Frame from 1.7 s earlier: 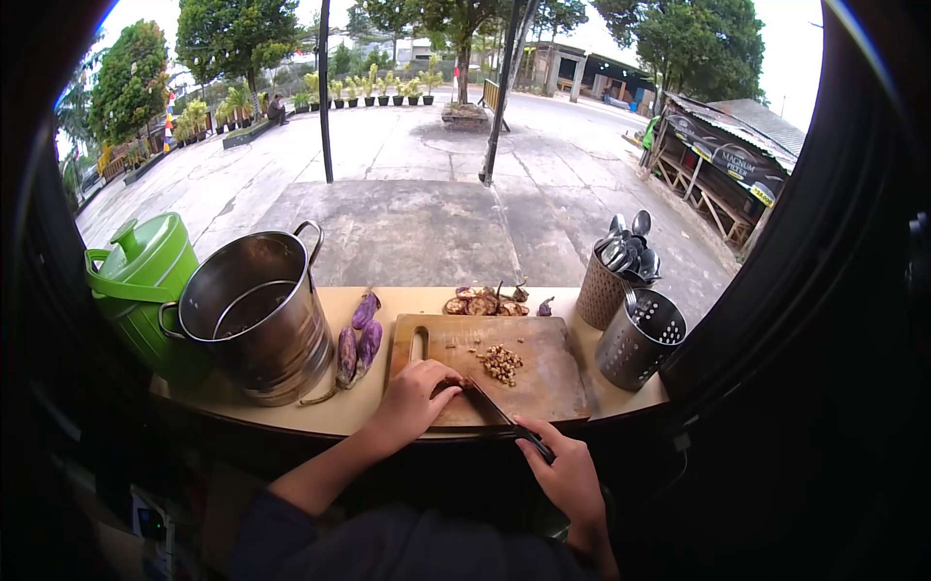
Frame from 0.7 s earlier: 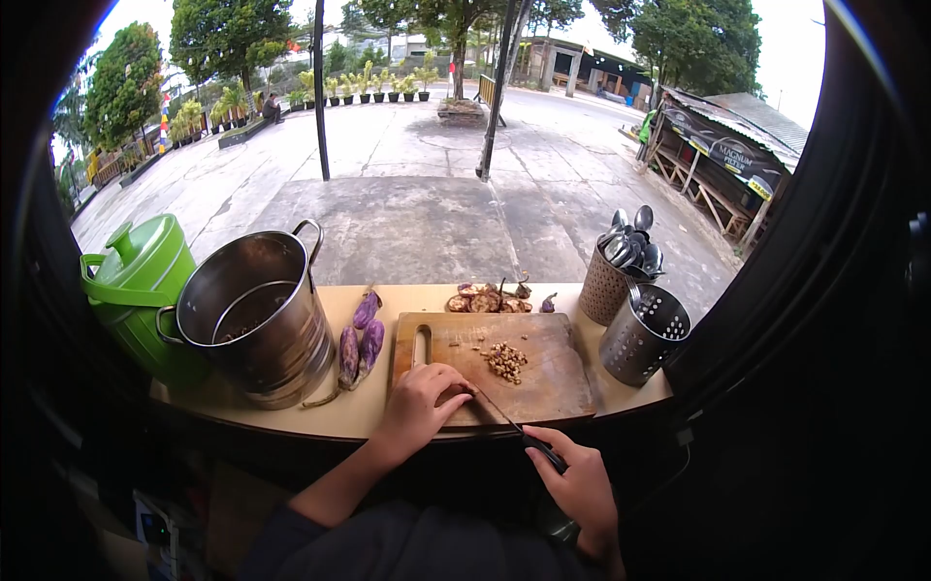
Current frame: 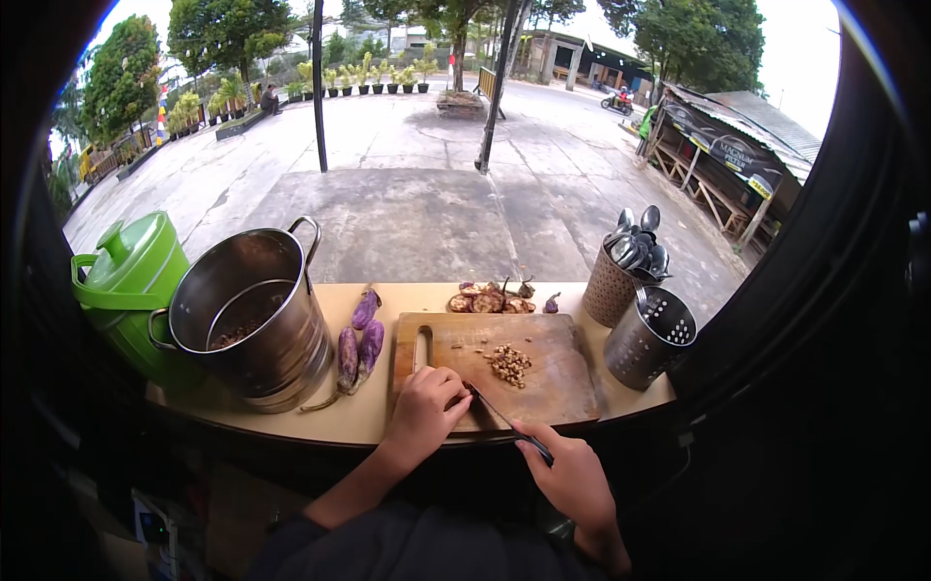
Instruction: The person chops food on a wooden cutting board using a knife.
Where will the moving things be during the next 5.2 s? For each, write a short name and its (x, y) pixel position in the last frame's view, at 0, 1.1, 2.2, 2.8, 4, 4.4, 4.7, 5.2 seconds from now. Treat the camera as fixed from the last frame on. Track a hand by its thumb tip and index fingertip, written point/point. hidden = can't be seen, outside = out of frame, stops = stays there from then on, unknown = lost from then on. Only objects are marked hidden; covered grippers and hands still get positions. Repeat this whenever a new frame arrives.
black-handled knife: (511, 426) (519, 422) (507, 420) (515, 424) (510, 424) (531, 425) stops
left hand: (469, 399)/(460, 397) (471, 397)/(462, 391) (463, 395)/(459, 390) (461, 394)/(458, 387) (462, 394)/(455, 389) (466, 396)/(463, 378) (473, 398)/(474, 381) (482, 397)/(474, 384)
right hand: (519, 443)/(520, 425) (528, 447)/(530, 424) (523, 446)/(514, 423) (532, 447)/(526, 421) (530, 446)/(520, 425) (547, 449)/(544, 422) (552, 462)/(548, 434) (544, 457)/(544, 432)

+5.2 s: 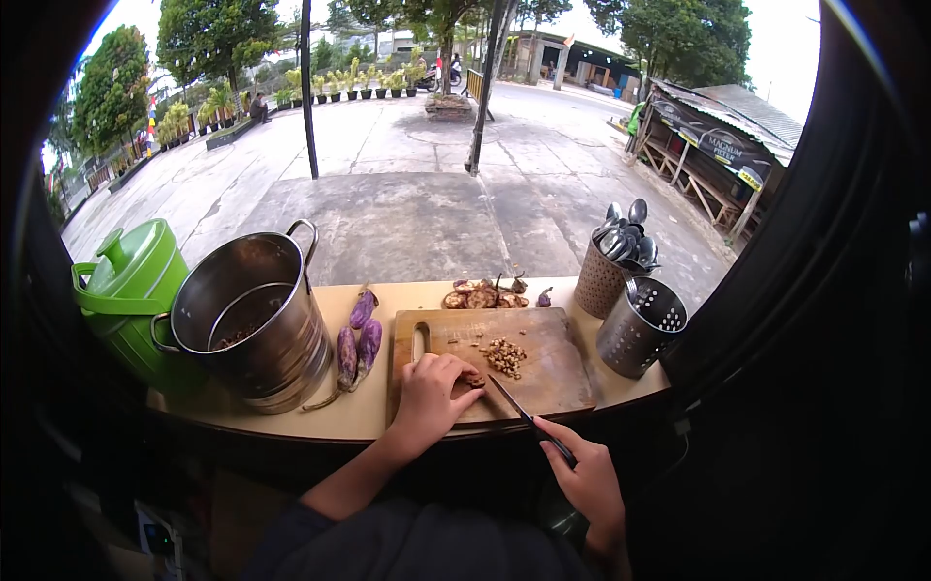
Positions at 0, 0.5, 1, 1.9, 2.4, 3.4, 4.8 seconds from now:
black-handled knife: (529, 420) (527, 418) (513, 418) (500, 411) (498, 408) stops
right hand: (542, 444)/(541, 420) (537, 440)/(536, 414) (523, 443)/(520, 416) (512, 434)/(507, 407) stops

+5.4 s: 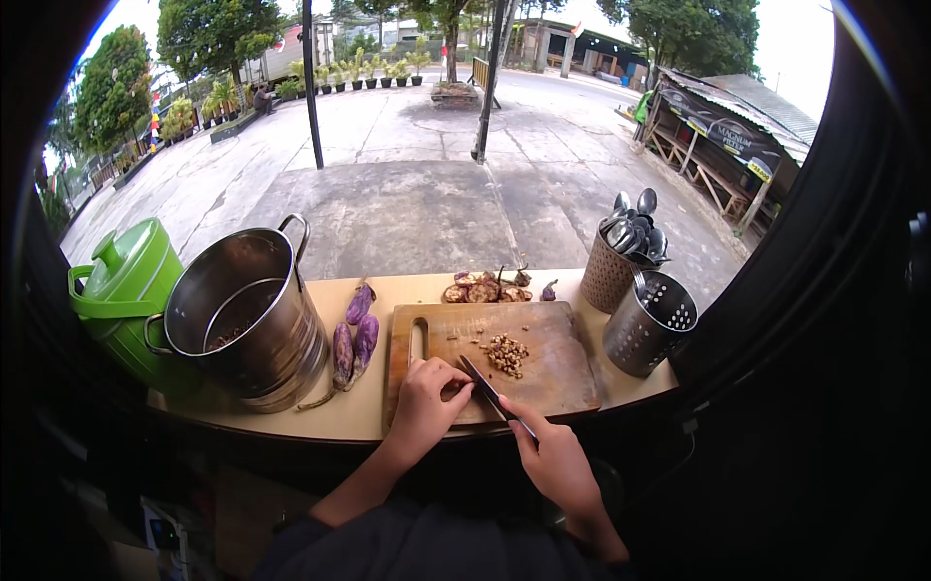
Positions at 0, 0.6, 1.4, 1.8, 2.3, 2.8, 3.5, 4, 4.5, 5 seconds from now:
black-handled knife: (499, 401) (496, 402) (510, 398) (520, 403) (532, 401) (528, 424) (502, 371) (547, 366) (532, 380) (516, 409)
pile of diced eggplant: (505, 353) (505, 353) (505, 353) (505, 353) (505, 353) (505, 353) (511, 354) (520, 357) stops
small eggplant strip: hidden hidden hidden hidden hidden hidden hidden (484, 324) (486, 341) (478, 366)
left hand: (468, 387)/(465, 381) (465, 387)/(463, 380) (463, 376)/(466, 367) (470, 371)/(468, 363) (489, 395)/(521, 380) (459, 360)/(494, 342) (440, 351)/(455, 336) (458, 351)/(467, 339) (486, 350)/(479, 346) (484, 374)/(478, 368)
right hand: (512, 425)/(506, 400) (510, 431)/(504, 405) (517, 422)/(516, 392) (530, 422)/(539, 401) (538, 422)/(547, 400) (537, 450)/(543, 425) (511, 389)/(517, 377) (556, 381)/(559, 363) (543, 403)/(542, 381) (531, 431)/(529, 408)

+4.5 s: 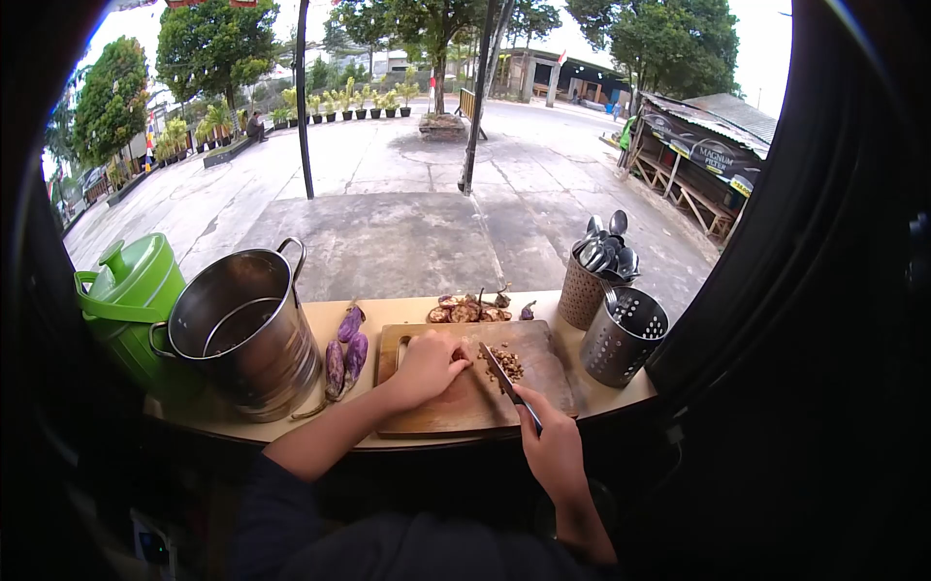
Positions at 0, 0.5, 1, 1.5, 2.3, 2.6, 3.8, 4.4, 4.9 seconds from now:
black-handled knife: (509, 388) (496, 415) (495, 409) (506, 413) (498, 410) (506, 414) (526, 415) (490, 422) (532, 395)
small eggplant strip: (467, 356) (460, 378) (460, 378) (461, 380) (456, 379) (456, 380) hidden hidden hidden
left hand: (467, 365)/(461, 361) (466, 386)/(461, 381) (467, 386)/(460, 382) (466, 387)/(461, 381) (464, 385)/(459, 381) (465, 385)/(460, 381) (482, 401)/(500, 383) (463, 360)/(466, 356) (469, 379)/(473, 374)
right hand: (520, 409)/(519, 388) (510, 436)/(508, 415) (507, 431)/(503, 411) (520, 438)/(518, 417) (511, 432)/(509, 413) (522, 433)/(520, 415) (534, 439)/(542, 420) (499, 437)/(507, 421) (538, 410)/(548, 397)

